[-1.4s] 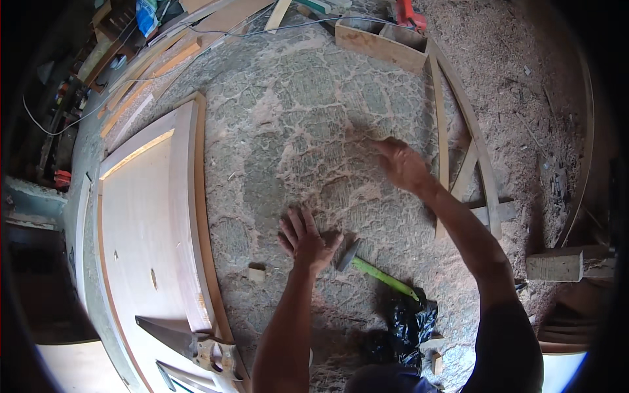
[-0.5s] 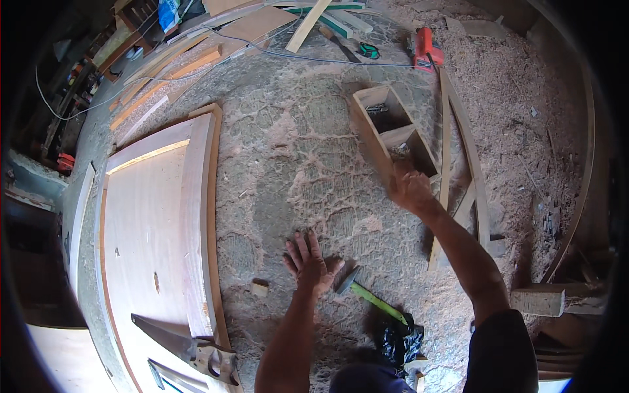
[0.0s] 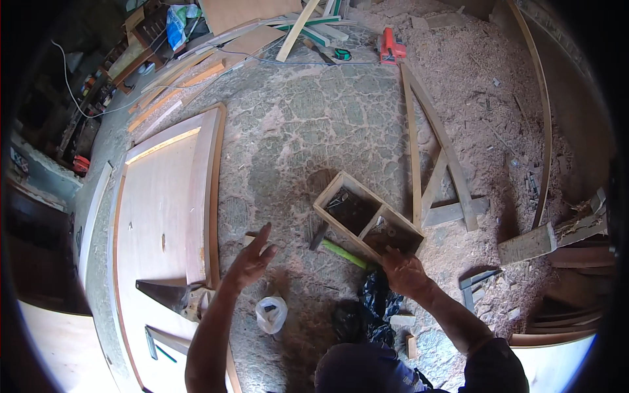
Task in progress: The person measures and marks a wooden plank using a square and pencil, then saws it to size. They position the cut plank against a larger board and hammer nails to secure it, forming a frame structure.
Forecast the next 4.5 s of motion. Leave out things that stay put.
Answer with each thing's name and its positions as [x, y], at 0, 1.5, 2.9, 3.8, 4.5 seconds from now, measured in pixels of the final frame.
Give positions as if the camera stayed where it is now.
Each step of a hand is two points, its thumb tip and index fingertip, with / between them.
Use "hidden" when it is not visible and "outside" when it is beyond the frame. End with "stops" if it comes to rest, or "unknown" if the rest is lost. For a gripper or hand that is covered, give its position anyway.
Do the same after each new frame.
wooden two-compartment box: [369, 219] [365, 238] stops
small metal nails: hidden [350, 205] [272, 294] hidden [330, 282]
left hand: [275, 248]/[266, 227] [222, 356]/[211, 333] [249, 294]/[271, 282] [261, 291]/[294, 276] [305, 309]/[312, 307]
right hand: [386, 271]/[384, 257] [350, 212]/[356, 205] [272, 297]/[276, 295] [298, 305]/[295, 301] [328, 287]/[334, 284]

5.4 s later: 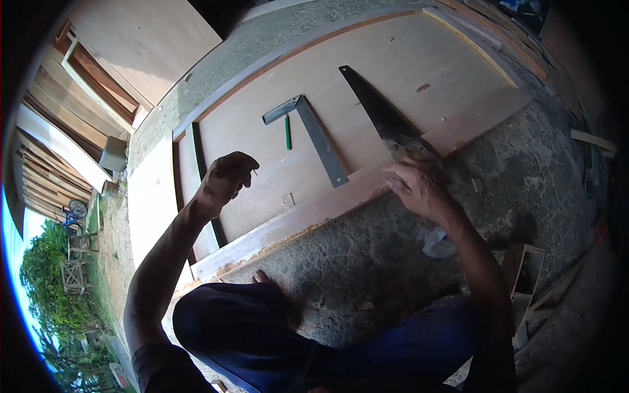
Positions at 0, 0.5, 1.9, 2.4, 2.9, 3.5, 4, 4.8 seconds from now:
green-handled hammer: hidden hidden [242, 232] [239, 233] [237, 233] [237, 232] [238, 235] [249, 220]
small metal nails: [254, 171] [218, 240] hidden hidden hidden hidden hidden hidden
left hand: [251, 163]/[256, 168] [217, 237]/[219, 239] [227, 243]/[229, 243] [226, 241]/[227, 245] [225, 242]/[226, 240] [223, 242]/[226, 244] stops
right hand: [393, 177]/[390, 170] [497, 234]/[506, 225] [244, 248]/[249, 234] [246, 249]/[249, 233] [245, 250]/[248, 232] [243, 249]/[247, 231] [244, 252]/[248, 235] [249, 245]/[254, 229]

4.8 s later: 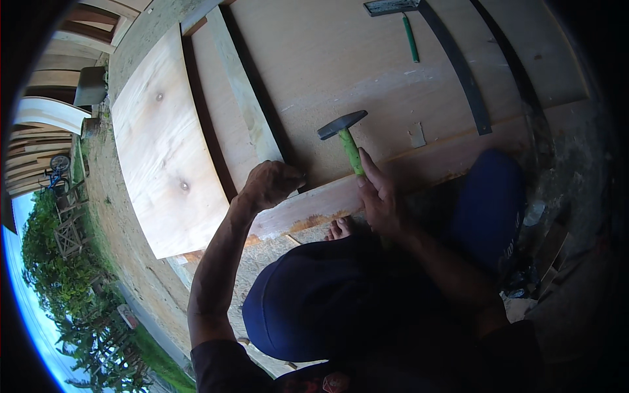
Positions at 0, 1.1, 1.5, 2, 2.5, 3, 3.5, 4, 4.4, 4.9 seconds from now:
green-handled hammer: [351, 149] [336, 140] [335, 154] [328, 142] [335, 157] [356, 93] [331, 180] [347, 125] [327, 171] [336, 185]
left hand: [299, 182]/[297, 183] [300, 176]/[293, 172] [289, 193]/[266, 187] [293, 198]/[280, 198] [295, 195]/[280, 198] [294, 198]/[280, 203] stops
right hand: [354, 189]/[353, 161] [361, 167]/[352, 143] [361, 177]/[347, 149] [355, 169]/[348, 143] [365, 163]/[356, 133] [374, 130]/[367, 99] [364, 175]/[345, 149] [368, 162]/[361, 129] [360, 174]/[340, 145] [365, 192]/[343, 164]

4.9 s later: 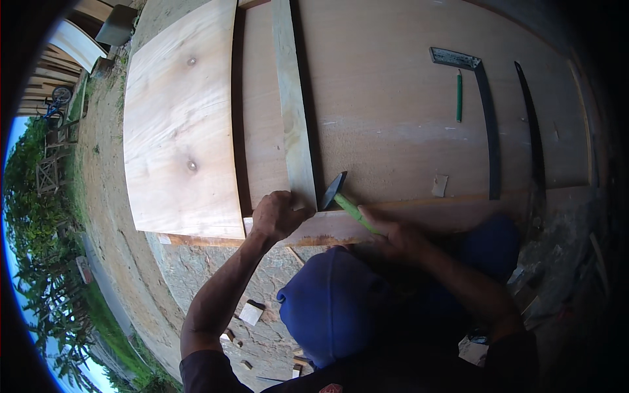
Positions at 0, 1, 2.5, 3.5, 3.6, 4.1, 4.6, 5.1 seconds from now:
green-handled hammer: [354, 211] [264, 139] [274, 184] [277, 186] [272, 185] [268, 185] [270, 182] [269, 168]
left hand: [310, 213]/[292, 213] [287, 193]/[303, 197] [293, 193]/[303, 197] [301, 188]/[309, 189] [300, 189]/[309, 189] [303, 191]/[312, 196] [304, 192]/[315, 194] [314, 204]/[310, 189]
right hand: [379, 225]/[367, 194] [291, 184]/[298, 180] [313, 193]/[277, 167] [307, 190]/[285, 172] [297, 183]/[279, 170] [280, 171]/[272, 163] [280, 169]/[277, 162] [295, 169]/[280, 158]

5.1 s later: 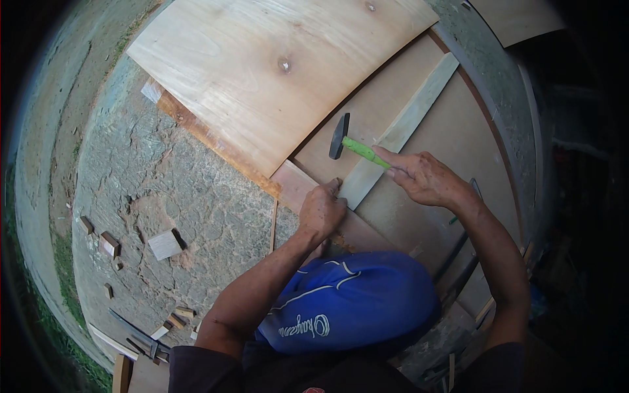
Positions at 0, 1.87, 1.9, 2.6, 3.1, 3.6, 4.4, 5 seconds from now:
green-handled hammer: [364, 151] [361, 176] [365, 163] [411, 105] [377, 142] [365, 180] [429, 228] [434, 290]
left hand: [341, 199]/[341, 184] [309, 166]/[309, 162] [309, 166]/[309, 162] [312, 165]/[311, 161] [310, 166]/[309, 163] [310, 166]/[310, 163] [312, 165]/[311, 165] [312, 183]/[313, 174]
right hand: [393, 178]/[376, 154] [402, 171]/[391, 140] [400, 175]/[387, 144] [406, 164]/[402, 131] [402, 178]/[393, 147] [391, 206]/[379, 176] [439, 270]/[443, 244] [443, 327]/[444, 308]

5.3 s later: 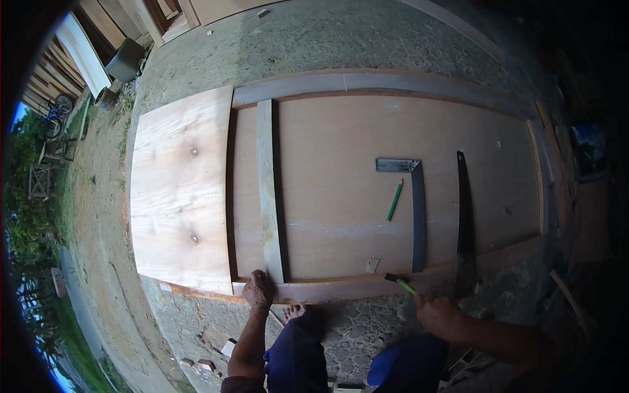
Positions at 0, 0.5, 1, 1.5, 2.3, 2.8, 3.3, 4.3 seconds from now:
green-handled hammer: [404, 285] [411, 295] [491, 322] [498, 224] [414, 13] [205, 13] [204, 62] [214, 121]
left hand: [265, 274]/[260, 271] [302, 342]/[306, 338] [185, 369]/[195, 367] [116, 209]/[122, 203] outside outside outside [316, 108]/[316, 112]
right hand: [426, 312]/[422, 296] [415, 319]/[415, 308] [486, 347]/[487, 334] [500, 317]/[499, 308] [390, 3]/[378, 5] [203, 6]/[200, 3] [200, 45]/[201, 55] [203, 113]/[210, 121]

